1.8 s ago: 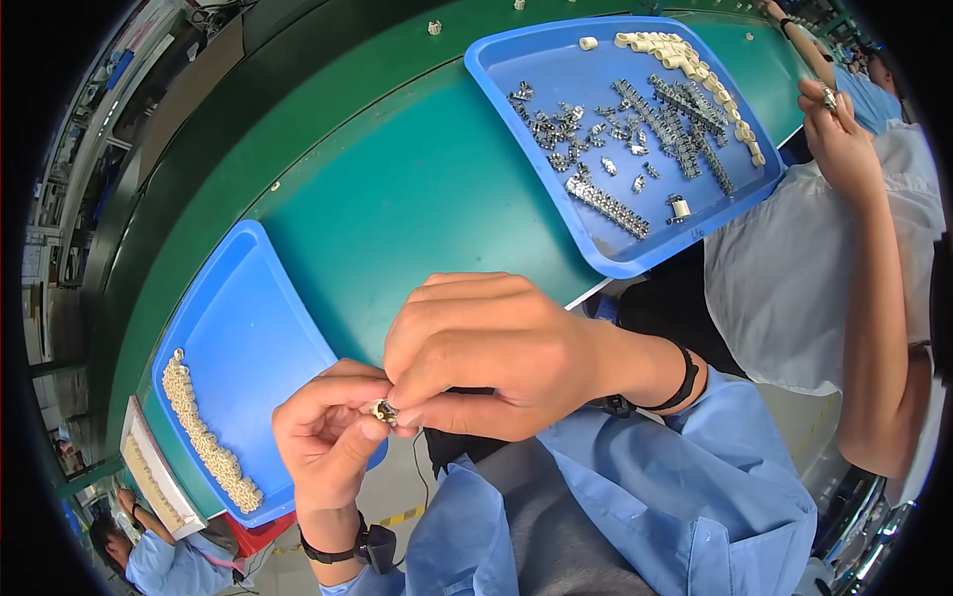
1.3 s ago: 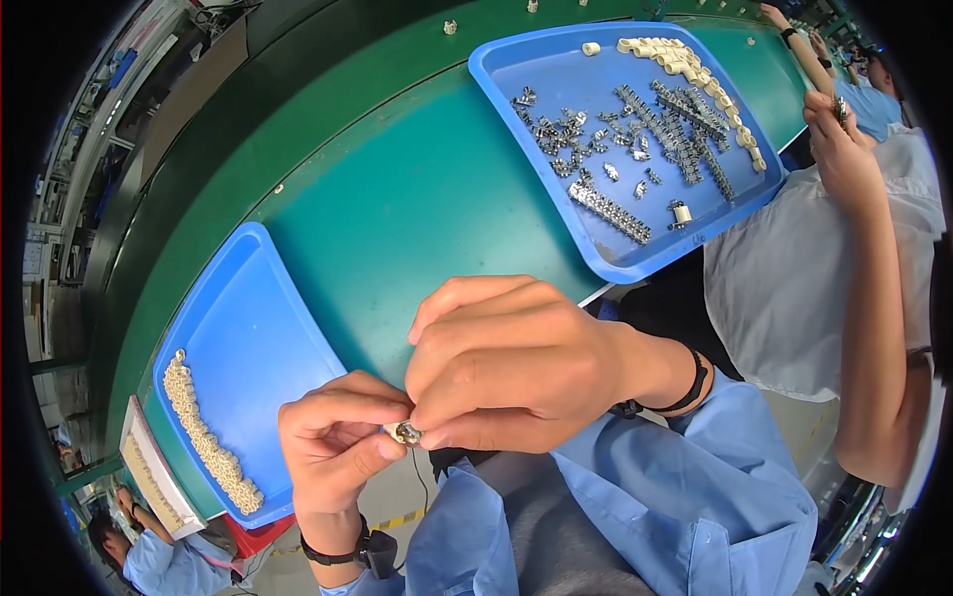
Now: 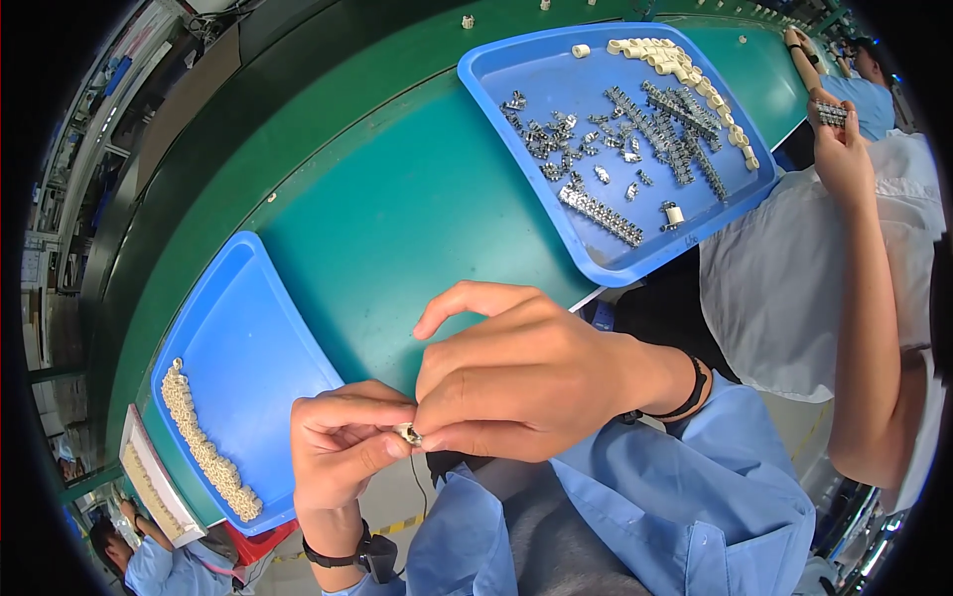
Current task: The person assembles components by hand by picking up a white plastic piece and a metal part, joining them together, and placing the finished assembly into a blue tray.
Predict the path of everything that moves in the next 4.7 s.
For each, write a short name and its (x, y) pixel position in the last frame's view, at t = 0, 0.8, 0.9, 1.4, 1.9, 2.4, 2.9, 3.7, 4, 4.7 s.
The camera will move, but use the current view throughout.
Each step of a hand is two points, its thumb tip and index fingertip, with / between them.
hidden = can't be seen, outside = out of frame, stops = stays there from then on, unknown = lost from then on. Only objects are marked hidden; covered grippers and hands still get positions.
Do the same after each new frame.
white plastic sleeve with metal insert: (408, 435) (360, 214) (349, 109) (438, 27) (458, 22) stops
handful of small metal clips: (548, 140) (548, 140) (548, 140) (548, 140) (548, 140) (534, 132) (540, 129) (564, 149) (573, 150) (488, 159)
left hand: (402, 448)/(403, 410) (367, 227)/(369, 215) (357, 129)/(356, 124) (432, 42)/(425, 35) (426, 31)/(403, 11) (425, 97)/(420, 80) (265, 267)/(266, 263) (271, 416)/(274, 413) (274, 454)/(274, 451) (189, 421)/(180, 414)
right hand: (431, 438)/(431, 424) (441, 319)/(420, 283) (444, 317)/(421, 280) (448, 331)/(433, 308) (566, 167)/(586, 103) (524, 146)/(505, 99) (537, 152)/(540, 128) (556, 159)/(564, 142) (563, 153)/(572, 136) (472, 168)/(481, 156)

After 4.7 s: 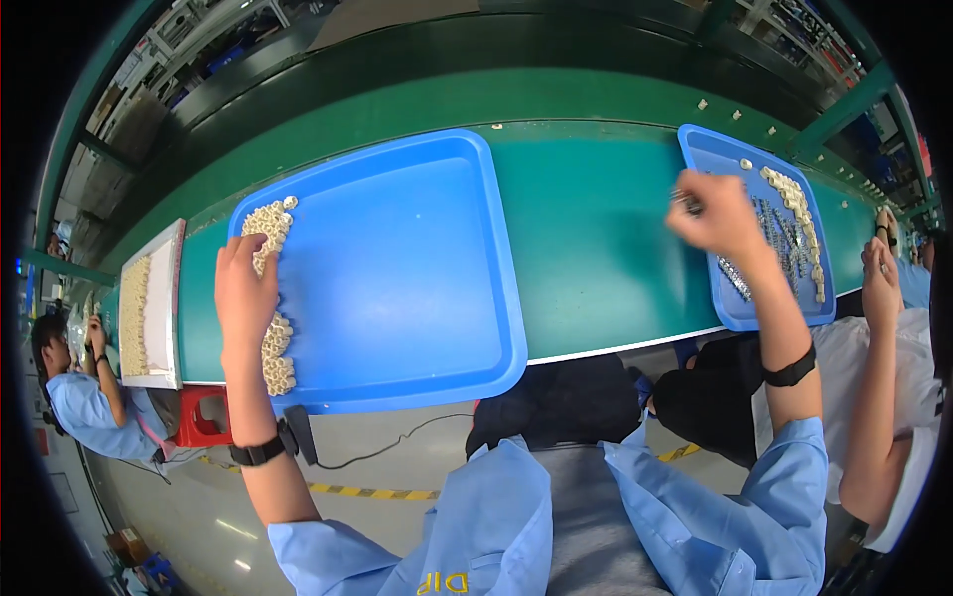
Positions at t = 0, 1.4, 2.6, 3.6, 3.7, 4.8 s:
handful of small metal clips: (689, 203) (601, 245) stops
white plastic sleeve: hidden (581, 286) (557, 341) (570, 347) (570, 348) (595, 85)
small metal clip: hidden (578, 275) (588, 349) (573, 350) (574, 351) hidden
left hand: (268, 258)/(262, 245) (556, 307)/(561, 278) (539, 347)/(546, 317) (551, 350)/(563, 326) (552, 350)/(564, 326) (550, 98)/(542, 92)
right hand: (679, 202)/(687, 198) (586, 281)/(579, 254) (606, 355)/(609, 336) (616, 357)/(613, 344) (617, 358)/(614, 345) (616, 284)/(617, 266)

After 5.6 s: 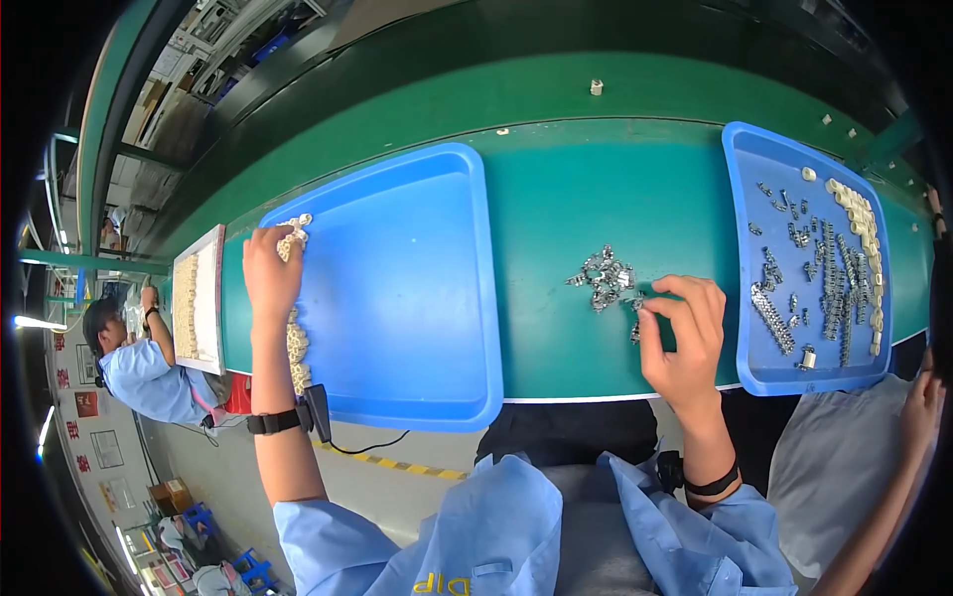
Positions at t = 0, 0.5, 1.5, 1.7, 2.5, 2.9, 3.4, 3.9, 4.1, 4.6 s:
white plastic sleeve: hidden hidden (398, 287) (409, 315) (444, 377) (480, 383) (509, 401) (516, 418) (517, 420) hidden
small metal clip: hidden hidden hidden hidden hidden (627, 290) (529, 402) (523, 423) (523, 424) hidden
left hand: (291, 242)/(288, 230) (299, 225)/(293, 217) (369, 282)/(367, 268) (388, 308)/(384, 293) (454, 372)/(444, 352) (484, 381)/(474, 359) (513, 399)/(500, 369) (524, 420)/(515, 389) (525, 418)/(519, 390) (528, 389)/(526, 365)
right hand: (652, 311)/(658, 306) (630, 320)/(642, 323) (623, 343)/(631, 328) (623, 324)/(629, 305) (627, 303)/(618, 287) (630, 310)/(630, 295) (542, 413)/(539, 395) (530, 438)/(535, 416) (534, 429)/(539, 420) (541, 416)/(530, 382)

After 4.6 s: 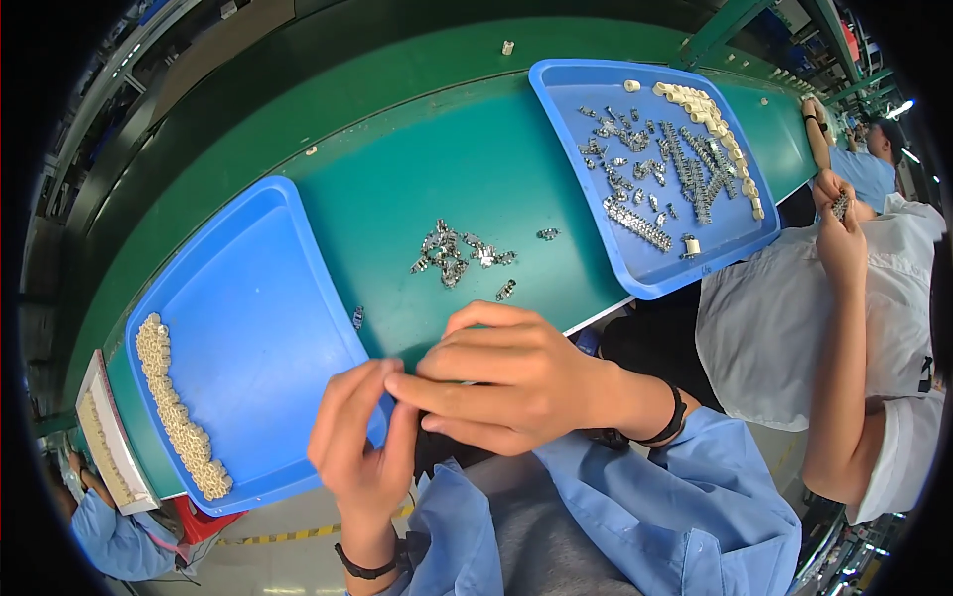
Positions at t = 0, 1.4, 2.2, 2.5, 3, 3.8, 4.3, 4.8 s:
white plastic sleeve: hidden (393, 74) (424, 56) stops
white plastic sleeve: hidden hidden hidden hidden hidden (345, 428) (314, 409) (222, 385)
small metal clip: hidden hidden (442, 320) (444, 314) (444, 314) (362, 431) (387, 395) (426, 324)
left hand: (409, 392)/(393, 369) (387, 89)/(380, 85) (165, 332)/(158, 328) (169, 335)/(163, 332) (164, 336)/(161, 330) (335, 432)/(327, 409) (314, 426)/(296, 415) (188, 379)/(175, 373)
right hand: (431, 413)/(399, 382) (386, 331)/(385, 325) (457, 324)/(444, 313) (458, 319)/(447, 307) (459, 318)/(445, 306) (384, 434)/(353, 425) (410, 393)/(386, 382) (440, 330)/(426, 314)

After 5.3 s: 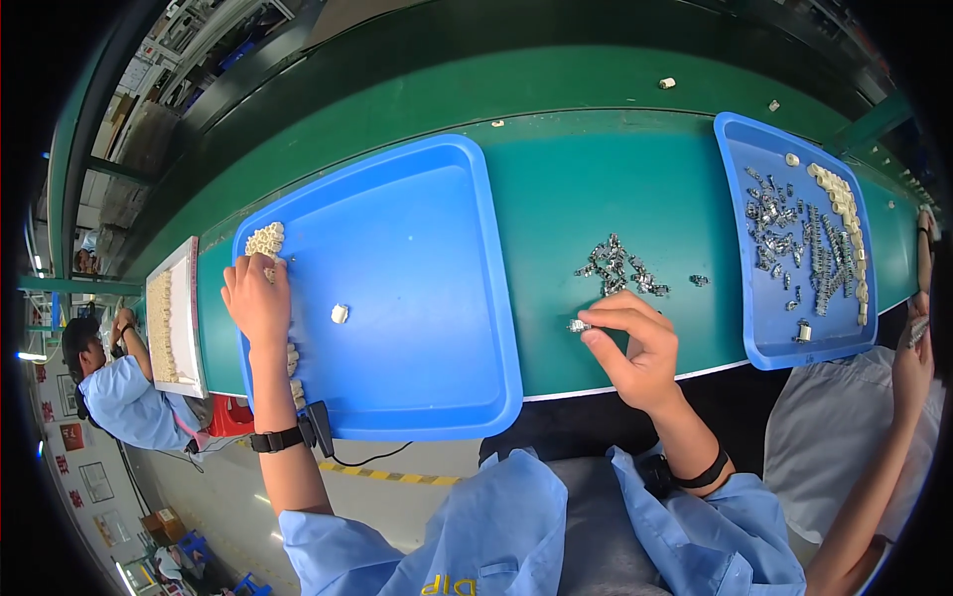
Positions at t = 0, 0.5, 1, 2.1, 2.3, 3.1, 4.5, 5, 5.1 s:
small metal clip: (578, 325) (578, 325) (564, 413) (578, 442) (582, 445) hidden hidden hidden hidden
white plastic sleeve: hidden (268, 265) (505, 390) (550, 432) (563, 435) (546, 158) (685, 86) stops
left hand: (278, 265)/(268, 270) (277, 258)/(272, 249) (500, 388)/(488, 366) (550, 444)/(546, 403) (558, 451)/(554, 409) (529, 174)/(533, 157) (274, 296)/(267, 288) (264, 284)/(260, 279) (258, 289)/(254, 285)
right hand: (587, 336)/(583, 318) (587, 336)/(582, 318) (577, 417)/(573, 394) (590, 444)/(586, 432) (595, 446)/(592, 435) (625, 326)/(630, 291) (651, 328)/(665, 345) (604, 337)/(604, 322) (599, 341)/(596, 322)

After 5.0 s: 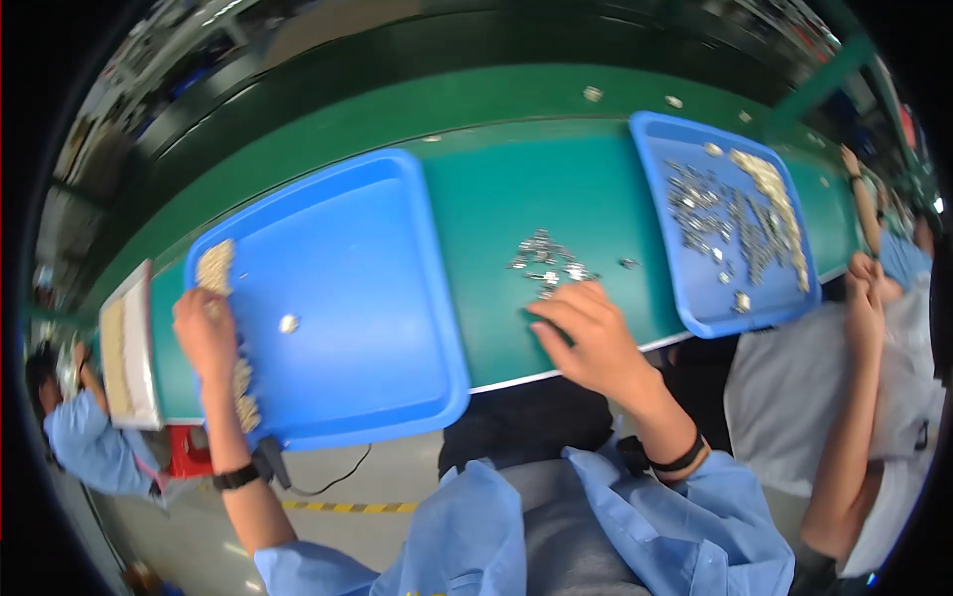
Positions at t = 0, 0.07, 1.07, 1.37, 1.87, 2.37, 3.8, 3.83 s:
white plastic sleeve: (213, 310) (209, 314) (560, 369) (561, 377) (561, 390) (573, 394) (552, 200) (552, 170)
small metal clip: hidden hidden (557, 381) (555, 388) (551, 399) (547, 409) hidden hidden
left hand: (218, 301)/(214, 296) (213, 305)/(209, 300) (521, 394)/(520, 358) (519, 400)/(524, 363) (525, 415)/(528, 372) (522, 415)/(531, 376) (501, 236)/(506, 218) (503, 196)/(506, 180)
right hand: (543, 324)/(541, 309) (538, 328)/(534, 309) (575, 383)/(570, 375) (564, 389)/(557, 382) (560, 404)/(554, 394) (564, 399)/(553, 393) (570, 332)/(565, 301) (571, 322)/(566, 291)

